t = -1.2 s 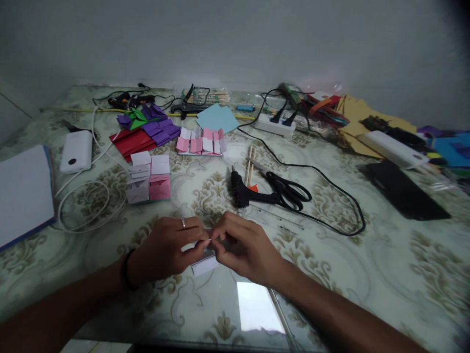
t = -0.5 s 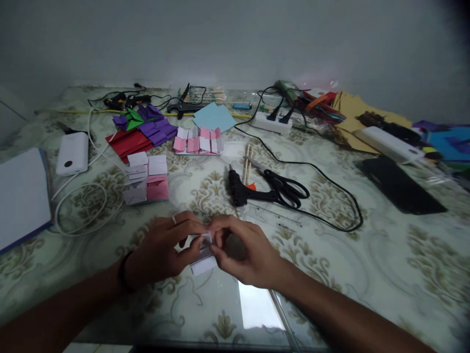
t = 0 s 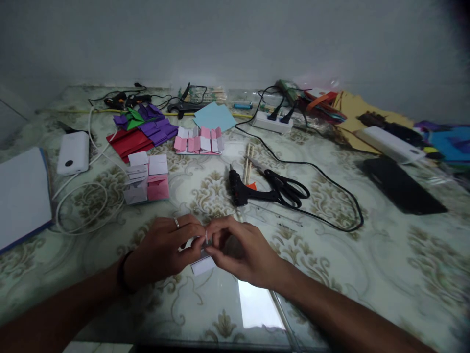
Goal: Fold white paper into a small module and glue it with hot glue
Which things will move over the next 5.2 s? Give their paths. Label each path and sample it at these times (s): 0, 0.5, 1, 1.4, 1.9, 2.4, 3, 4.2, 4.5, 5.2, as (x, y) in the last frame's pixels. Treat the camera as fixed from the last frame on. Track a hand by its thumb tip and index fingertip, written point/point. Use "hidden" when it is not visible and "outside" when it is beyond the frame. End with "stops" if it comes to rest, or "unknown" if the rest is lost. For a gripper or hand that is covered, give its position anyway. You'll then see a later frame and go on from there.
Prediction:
square pink and white folded paper block: (147, 179) (147, 179) (147, 179) (147, 179) (147, 179) (143, 180) (167, 199) (181, 199) stops
black hot glue gun: (244, 191) (244, 191) (244, 191) (244, 191) (244, 191) (244, 191) (239, 191) (215, 191) (213, 192) (207, 191)
left hand: (197, 234)/(202, 240) (195, 232)/(198, 233) (200, 235)/(200, 239) (196, 231)/(196, 234) (191, 216)/(197, 211) (150, 177)/(141, 146) (175, 202)/(173, 174) (177, 221)/(183, 208) stops
right hand: (206, 250)/(206, 236) (211, 237)/(206, 232) (209, 238)/(206, 237) (213, 234)/(210, 235) (213, 235)/(210, 236) (222, 218)/(220, 220) (253, 201)/(242, 185) (209, 202)/(213, 187) (202, 203)/(208, 198) (195, 200)/(205, 204)

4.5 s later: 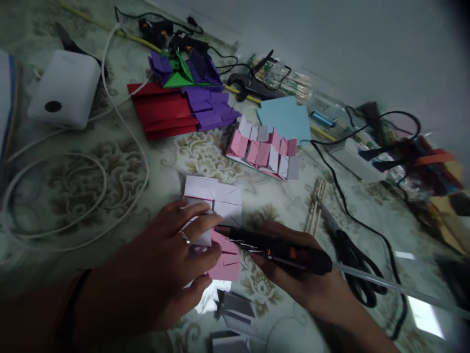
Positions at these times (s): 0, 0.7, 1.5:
right hand: (250, 255)/(255, 244) (246, 253)/(256, 260) (250, 256)/(262, 265)

